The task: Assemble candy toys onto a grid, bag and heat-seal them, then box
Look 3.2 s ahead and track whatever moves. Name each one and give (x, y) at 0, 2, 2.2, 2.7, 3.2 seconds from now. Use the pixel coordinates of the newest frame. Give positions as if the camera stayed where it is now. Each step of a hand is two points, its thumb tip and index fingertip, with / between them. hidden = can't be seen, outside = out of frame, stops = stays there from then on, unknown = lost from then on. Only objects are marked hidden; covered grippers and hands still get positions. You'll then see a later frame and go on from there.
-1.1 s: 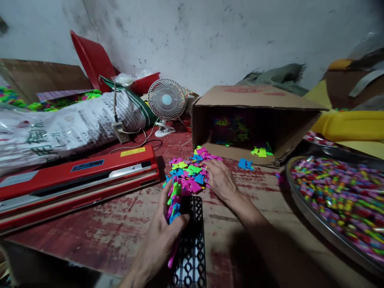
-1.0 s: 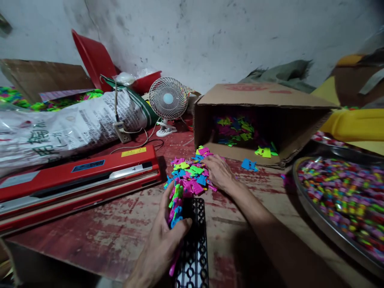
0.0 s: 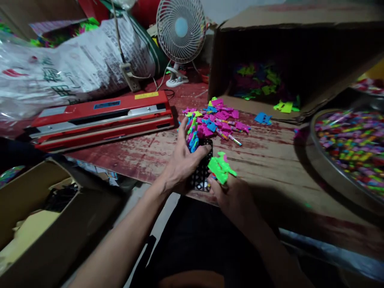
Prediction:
black plastic grid rack: (201, 168) (196, 169) (208, 157) (214, 154) (205, 159)
green candy toy: (221, 169) (203, 164) (201, 168) (201, 162) (208, 147)
left hand: (213, 142)/(190, 115) (207, 141)/(192, 119) (208, 134)/(193, 118) (196, 129)/(194, 118) (174, 124)/(186, 120)
right hand: (211, 178)/(210, 182) (202, 171)/(198, 175) (204, 178)/(195, 175) (202, 179)/(193, 175) (206, 172)/(200, 170)

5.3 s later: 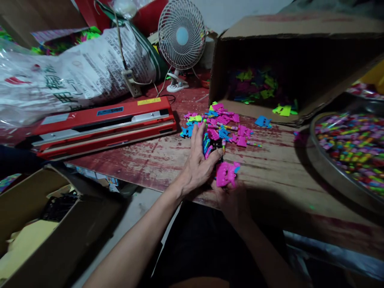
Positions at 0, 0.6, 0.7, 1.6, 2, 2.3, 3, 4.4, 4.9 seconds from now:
black plastic grid rack: (210, 164) (218, 155) (221, 154) (224, 157) (223, 163) (223, 164) (222, 166) (213, 168) (215, 168)
pink candy toy: (227, 174) (213, 167) hidden hidden hidden hidden hidden hidden hidden
pink candy toy: (244, 132) (244, 132) (244, 132) (243, 157) (243, 171) (229, 179) (216, 178) (226, 201) (226, 201)
left hand: (222, 152)/(211, 123) (228, 156)/(205, 122) (226, 155)/(207, 122) stops
right hand: (213, 180)/(208, 180) (209, 175)/(199, 165) unknown

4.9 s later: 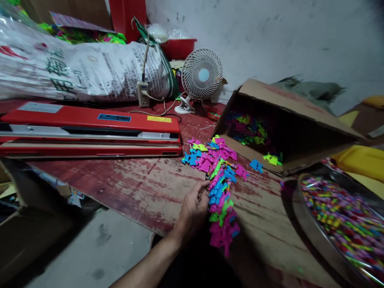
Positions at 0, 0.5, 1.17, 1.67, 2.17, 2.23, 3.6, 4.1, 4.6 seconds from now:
black plastic grid rack: (216, 210) (213, 208) (236, 225) (237, 225) (240, 228) (239, 228) (239, 231) (239, 232) (274, 245)
blue candy toy: hidden hidden (249, 190) (245, 189) (252, 198) (252, 198) (253, 187) (242, 187) (240, 183)
left hand: (210, 193)/(212, 185) (214, 177)/(220, 169) (228, 195)/(218, 194) (228, 191)/(223, 190) (231, 195)/(224, 195) (230, 196)/(224, 195) (231, 191)/(225, 193) (234, 196)/(225, 196) (269, 193)/(260, 180)
right hand: (217, 204)/(211, 196) (229, 182)/(224, 172) (248, 189)/(238, 178) (238, 180)/(230, 174) (258, 193)/(253, 191) (259, 193)/(255, 191) (232, 189)/(230, 190) (231, 193)/(228, 195) (230, 198)/(227, 198)

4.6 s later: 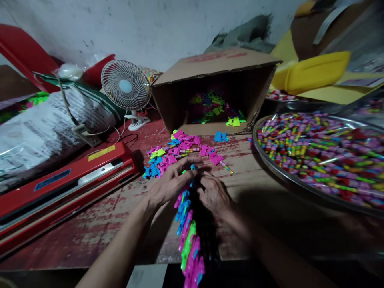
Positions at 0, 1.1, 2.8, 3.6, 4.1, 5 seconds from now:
black plastic grid rack: (205, 228) (188, 228) stops
pink candy toy: (217, 159) (216, 175) hidden hidden hidden hidden
pink candy toy: (208, 151) (208, 151) (208, 151) (206, 149) (213, 183) (199, 181)
left hand: (201, 173)/(201, 160) (196, 175)/(200, 171) (199, 180)/(200, 169) (185, 180)/(182, 170) (190, 180)/(179, 159) (182, 182)/(181, 169)
right hand: (199, 187)/(195, 189) (213, 192)/(214, 191) unknown

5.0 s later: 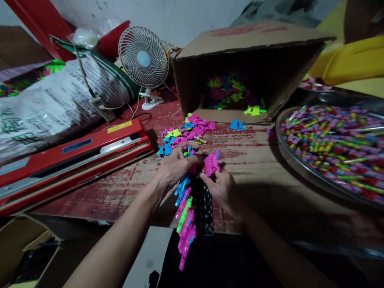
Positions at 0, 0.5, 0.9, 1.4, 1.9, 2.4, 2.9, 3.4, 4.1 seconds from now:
flat blue plastic toy: (238, 126) (238, 126) (238, 126) (237, 121) (245, 133) stops
pink candy toy: hidden hidden hidden hidden (206, 134) (215, 156) (205, 166) (211, 171) (214, 169)
left hand: (202, 161)/(200, 149) (207, 156)/(205, 149) (216, 155)/(204, 149) (192, 150)/(186, 145) (188, 147)/(183, 143) (187, 154)/(178, 136) (184, 152)/(177, 138) (183, 154)/(179, 142) (184, 154)/(180, 143)
right hand: (203, 173)/(206, 175) (204, 176)/(202, 176) (202, 186)/(194, 178) (233, 128)/(232, 123) (201, 138)/(199, 141) (228, 164)/(226, 162) (210, 175)/(212, 178) (205, 182)/(205, 184) (215, 181)/(218, 185)

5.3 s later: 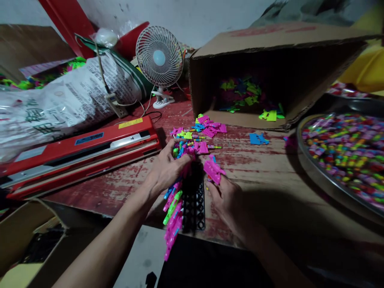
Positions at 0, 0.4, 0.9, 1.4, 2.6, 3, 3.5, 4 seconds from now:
pink candy toy: (213, 170) (204, 165) (205, 164) (192, 169) (187, 174) stops
pink candy toy: (202, 147) (202, 147) (202, 147) (202, 147) (218, 168) (212, 174) (204, 180) (201, 178)
left hand: (192, 155)/(189, 143) (192, 156)/(189, 142) (193, 155)/(190, 143) (201, 146)/(193, 142) (202, 157)/(188, 135) (198, 158)/(184, 137) stops
right hand: (208, 180)/(207, 178) (195, 174)/(197, 179) (197, 174)/(199, 175) (197, 182)/(189, 177) (217, 181)/(215, 175) (198, 185)/(199, 180) (197, 185)/(200, 190) (193, 187)/(191, 186)

